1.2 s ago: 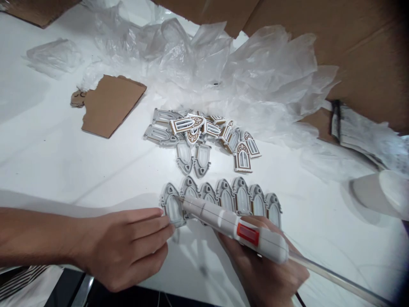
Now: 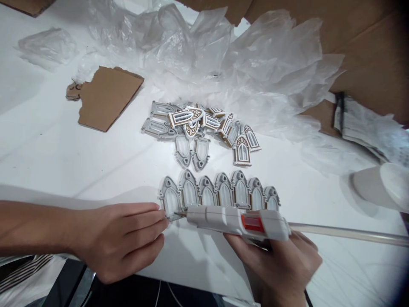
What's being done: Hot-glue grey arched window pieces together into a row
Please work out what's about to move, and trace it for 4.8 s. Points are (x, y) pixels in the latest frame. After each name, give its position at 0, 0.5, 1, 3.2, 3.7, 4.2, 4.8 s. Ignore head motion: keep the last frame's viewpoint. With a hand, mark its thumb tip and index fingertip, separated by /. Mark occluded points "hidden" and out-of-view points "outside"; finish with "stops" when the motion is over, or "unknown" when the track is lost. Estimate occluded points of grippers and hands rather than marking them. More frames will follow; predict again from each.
white hot glue gun with red trigger: (242, 223) (241, 222) (241, 222) hidden (319, 177) (280, 173) (276, 174)
left hand: (148, 247)/(162, 239) (149, 247)/(161, 239) (149, 247)/(160, 238) (170, 204)/(185, 199) (202, 184)/(215, 170) (200, 190)/(218, 176) (202, 200)/(218, 177)

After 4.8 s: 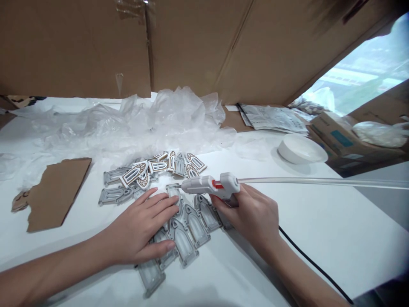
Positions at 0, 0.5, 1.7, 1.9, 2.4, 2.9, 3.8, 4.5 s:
left hand: (171, 243)/(179, 211) (171, 240)/(179, 210) (172, 243)/(181, 214) (169, 239)/(175, 214) (166, 230)/(172, 212) (167, 235)/(176, 215) stops
right hand: (216, 190)/(224, 188) (215, 190)/(224, 190) (215, 190)/(222, 190) (216, 190)/(224, 191) (224, 191)/(230, 195) (218, 190)/(225, 191) (213, 194)/(223, 199) (212, 193)/(224, 194)

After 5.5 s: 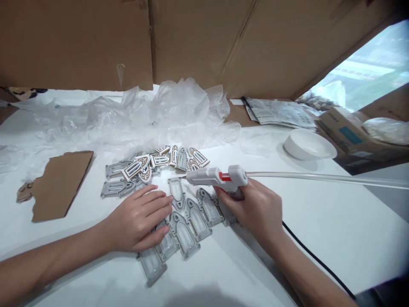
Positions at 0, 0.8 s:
right hand: (220, 182)/(232, 190) (227, 187)/(242, 200)

